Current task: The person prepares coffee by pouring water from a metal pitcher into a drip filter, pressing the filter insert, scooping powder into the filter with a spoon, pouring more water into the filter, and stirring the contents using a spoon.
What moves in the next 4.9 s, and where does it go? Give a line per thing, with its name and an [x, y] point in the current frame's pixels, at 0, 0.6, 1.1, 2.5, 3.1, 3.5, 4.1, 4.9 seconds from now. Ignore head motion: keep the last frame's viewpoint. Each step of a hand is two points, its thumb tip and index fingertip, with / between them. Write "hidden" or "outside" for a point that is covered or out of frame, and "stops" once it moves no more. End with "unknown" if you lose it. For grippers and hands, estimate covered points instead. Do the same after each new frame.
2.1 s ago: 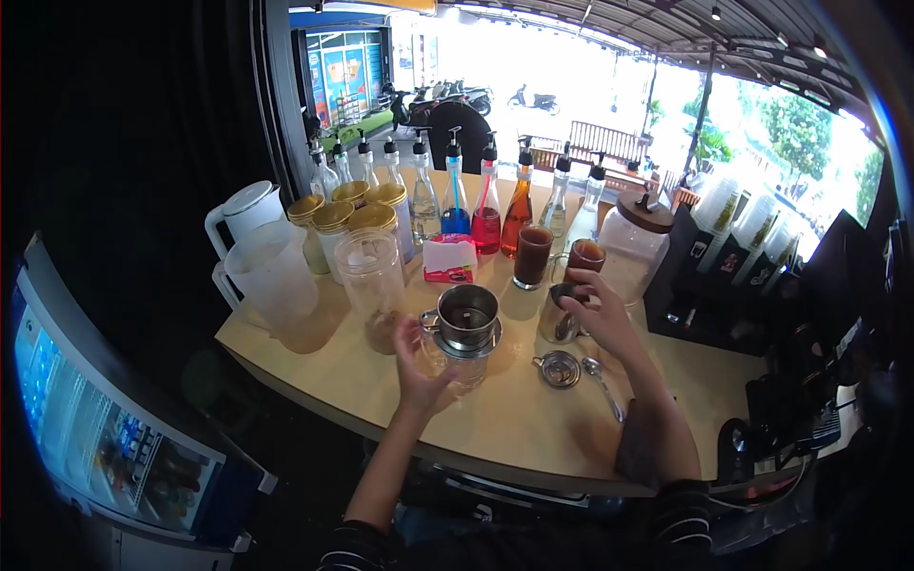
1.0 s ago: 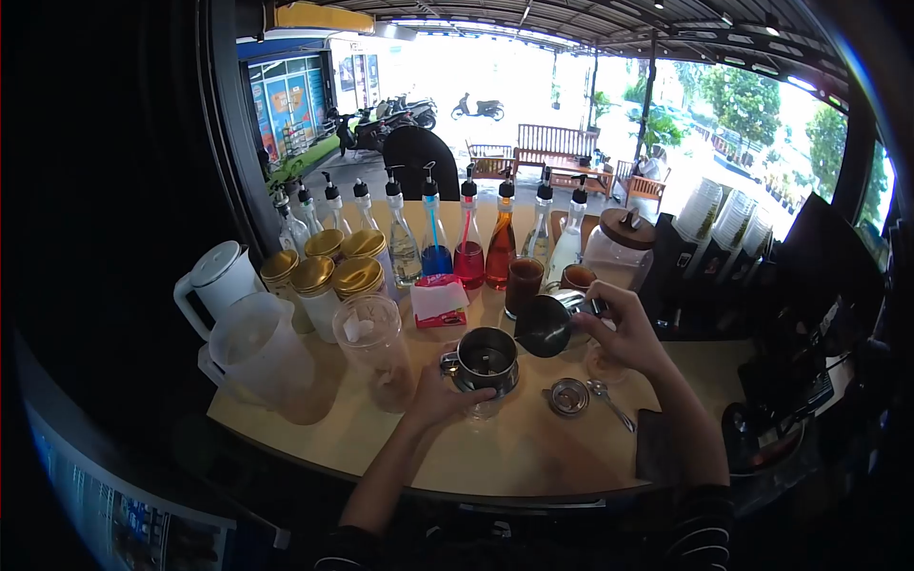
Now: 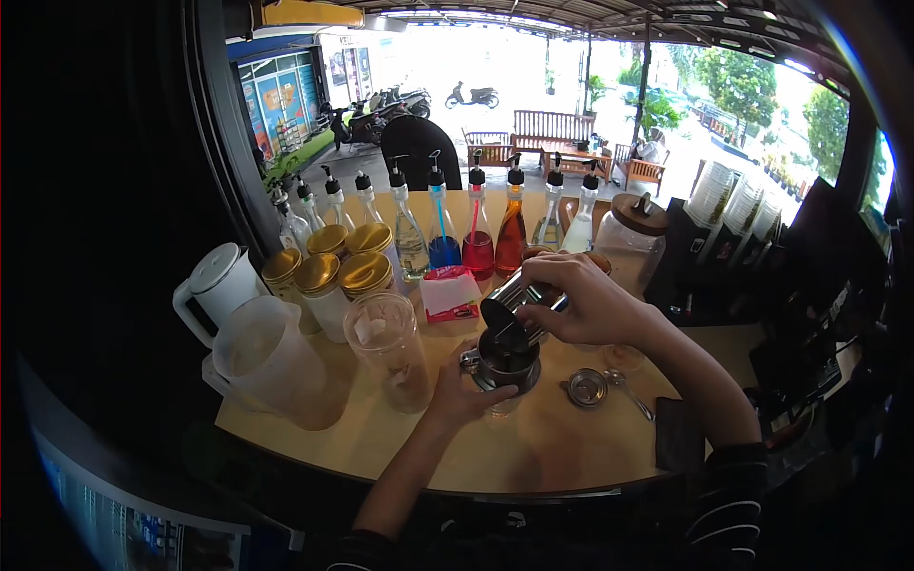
small steel pitcher: [518, 307] [535, 295] [556, 299] [552, 346] stops
metal spoon: [628, 391] [628, 391] [628, 391] [624, 382] [517, 350] [517, 350] [517, 348] [521, 341]
right hand: [525, 314]/[537, 294] [539, 298]/[548, 282] [576, 288]/[586, 278] [629, 396]/[634, 391] [540, 354]/[527, 341] [536, 344]/[522, 336] [536, 348]/[528, 335] [536, 356]/[527, 344]

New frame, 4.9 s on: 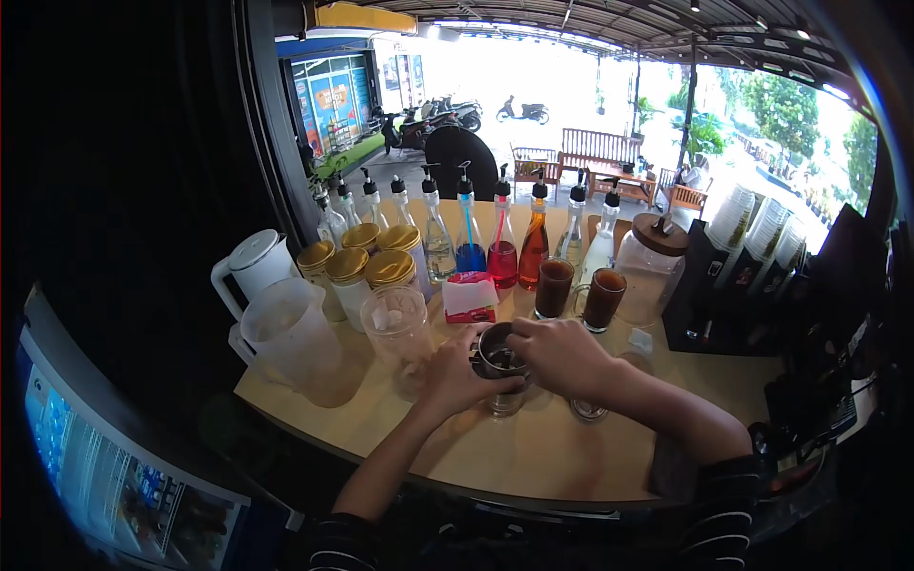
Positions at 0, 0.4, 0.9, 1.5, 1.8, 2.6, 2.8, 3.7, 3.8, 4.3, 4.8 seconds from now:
steel coffee drip filter: [500, 353] [507, 346] [504, 334] [502, 334] [499, 334] [499, 335] [501, 335] [505, 331] [503, 330] [510, 333] [513, 348]
metal spoon: [515, 339] [517, 335] hidden hidden hidden hidden hidden [594, 355] [601, 374] [601, 410] [599, 408]
left hand: [522, 384]/[490, 328] [521, 377]/[497, 312] [513, 365]/[494, 304] [505, 365]/[493, 307] [518, 366]/[496, 306] [505, 366]/[503, 301] [506, 368]/[502, 302] [511, 358]/[494, 297] [512, 358]/[490, 295] [524, 363]/[495, 298] [525, 377]/[490, 317]
right hand: [530, 357]/[523, 345] [537, 343]/[528, 331] [537, 344]/[535, 334] [541, 350]/[538, 343] [521, 347]/[519, 339] [532, 341]/[531, 337] [532, 340]/[532, 338] [618, 370]/[612, 364] [621, 387]/[614, 382] [616, 429]/[612, 413] [611, 432]/[609, 407]

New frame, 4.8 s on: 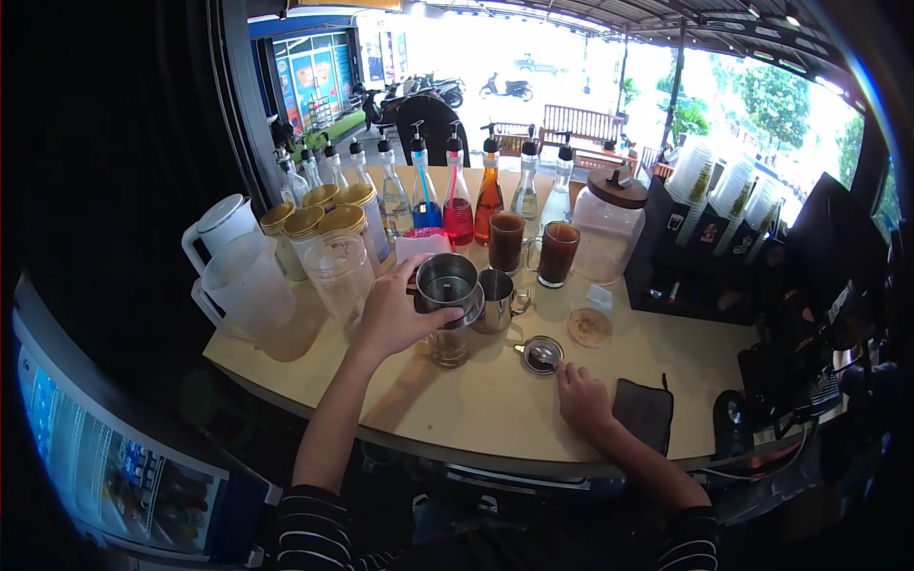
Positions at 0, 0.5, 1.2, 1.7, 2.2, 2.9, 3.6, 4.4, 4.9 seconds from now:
tall clear powder jar: [344, 283] [344, 283] [355, 287] [355, 299] [356, 300] [358, 303] [356, 302] [352, 293] [336, 286]
translucent plastic scoop: hidden hidden hidden hidden hidden [349, 318] [334, 323] [346, 255] [472, 264]
left hand: [458, 316]/[425, 257] [452, 323]/[428, 264] [380, 334]/[337, 299] [360, 340]/[329, 290] [356, 341]/[325, 290] [355, 342]/[323, 291] [356, 341]/[323, 291] [363, 347]/[331, 304] [361, 334]/[326, 298]
right hand: [565, 388]/[563, 362] [548, 373]/[545, 352] [350, 282]/[347, 270] [338, 289]/[350, 296] [382, 301]/[373, 296] [355, 324]/[352, 316] [355, 310]/[353, 310] [377, 254]/[381, 247] [507, 272]/[502, 262]

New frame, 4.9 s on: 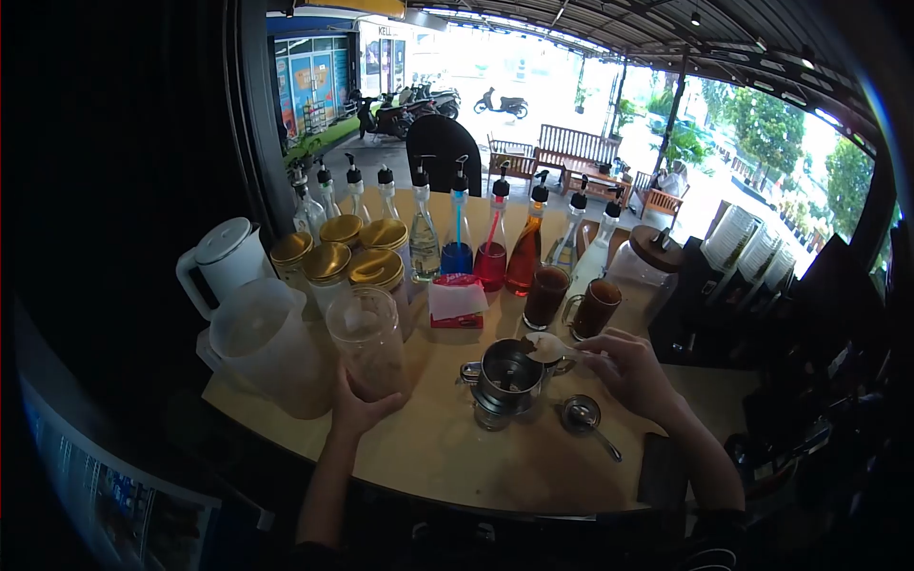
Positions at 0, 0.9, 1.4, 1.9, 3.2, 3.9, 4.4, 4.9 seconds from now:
small steel pitcher: [547, 363] [547, 363] [547, 363] [547, 363] [547, 363] [547, 363] [536, 365] [583, 366]
translucent plastic scoop: [550, 347] [549, 342] [544, 363] [526, 350] [394, 304] hidden hidden hidden
left hand: [400, 397]/[354, 353] [399, 393]/[357, 350] [400, 393]/[356, 350] [398, 392]/[355, 350] [401, 402]/[363, 355] [415, 409]/[373, 380] [517, 408]/[491, 353] [517, 407]/[494, 360]
right hand: [589, 359]/[581, 347] [586, 361]/[575, 342] [583, 392]/[572, 370] [565, 389]/[549, 358] [457, 324]/[430, 304] [581, 353]/[583, 333] [553, 370]/[553, 377] [613, 359]/[615, 365]

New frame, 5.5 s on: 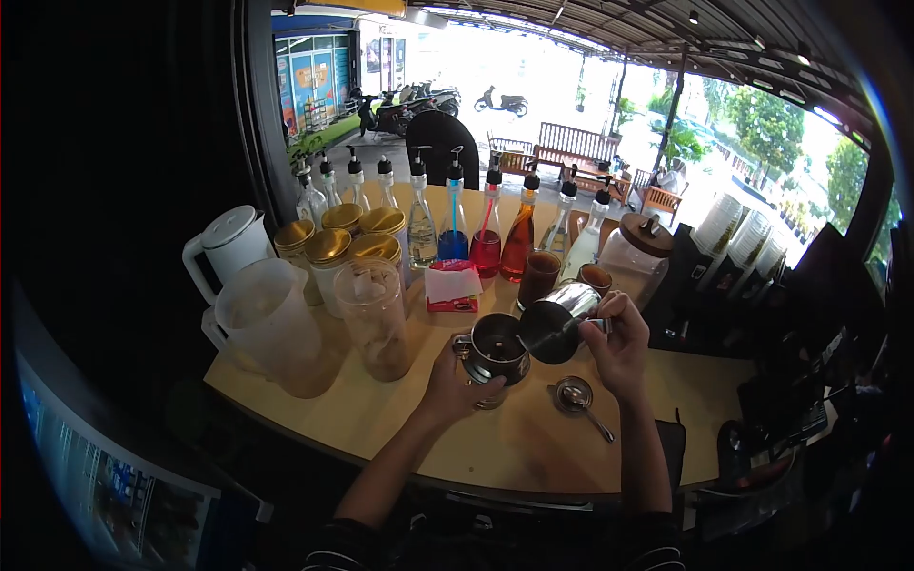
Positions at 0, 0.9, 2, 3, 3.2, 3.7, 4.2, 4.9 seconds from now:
small steel pitcher: [556, 323] [534, 307] [543, 302] [539, 295] [482, 298] [347, 407] [346, 405] [327, 397]
large translucent plastic jug: [271, 324] [271, 324] [271, 324] [271, 324] [271, 324] [271, 331] [253, 328] [237, 346]
left hand: [505, 381]/[481, 335] [505, 381]/[480, 332] [505, 381]/[480, 331] [379, 381]/[360, 359] [310, 364]/[297, 351] [222, 320]/[233, 299] [222, 302]/[225, 274] [235, 346]/[237, 306]
right hand: [582, 322]/[603, 322] [538, 317]/[561, 306] [545, 316]/[562, 301] [586, 258]/[591, 271] [537, 254]/[545, 266] [374, 381]/[380, 387] [374, 398]/[380, 405] [354, 391]/[361, 399]

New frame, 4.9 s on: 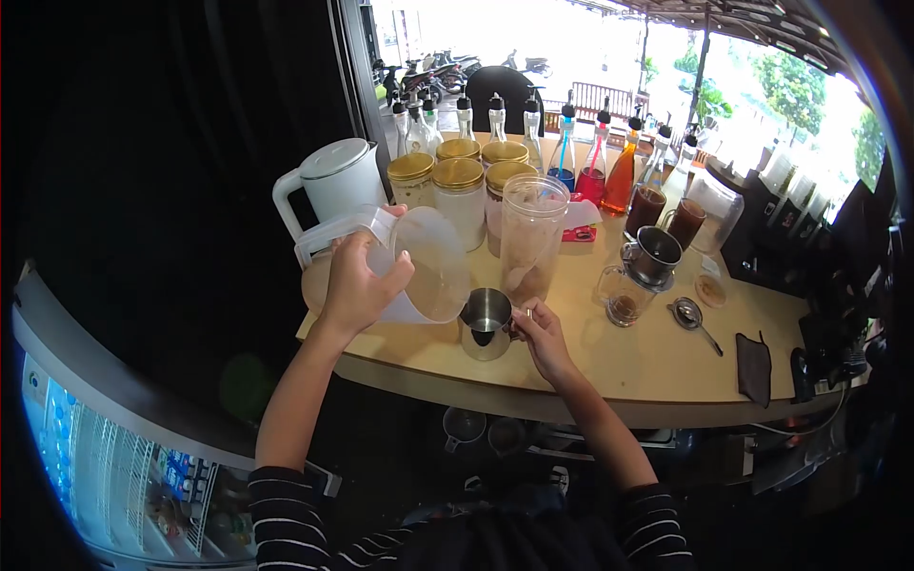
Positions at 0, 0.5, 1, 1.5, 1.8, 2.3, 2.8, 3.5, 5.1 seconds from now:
small steel pitcher: [486, 323] [484, 323] [484, 323] [484, 323] [484, 322] [483, 322] [491, 326] [692, 291] [709, 225]
left hand: [404, 260]/[402, 215] [398, 254]/[400, 206] [396, 251]/[394, 201] [391, 248]/[391, 200] [378, 240]/[381, 198] [336, 225]/[344, 210] [333, 262]/[332, 238] [632, 287]/[595, 246] [657, 291]/[632, 247]
right hand: [516, 311]/[523, 320] [515, 312]/[520, 319] [516, 313]/[521, 320] [515, 312]/[520, 319] [516, 312]/[520, 319] [516, 314]/[517, 326] [522, 320]/[527, 335] [719, 274]/[714, 278] [716, 208]/[731, 212]

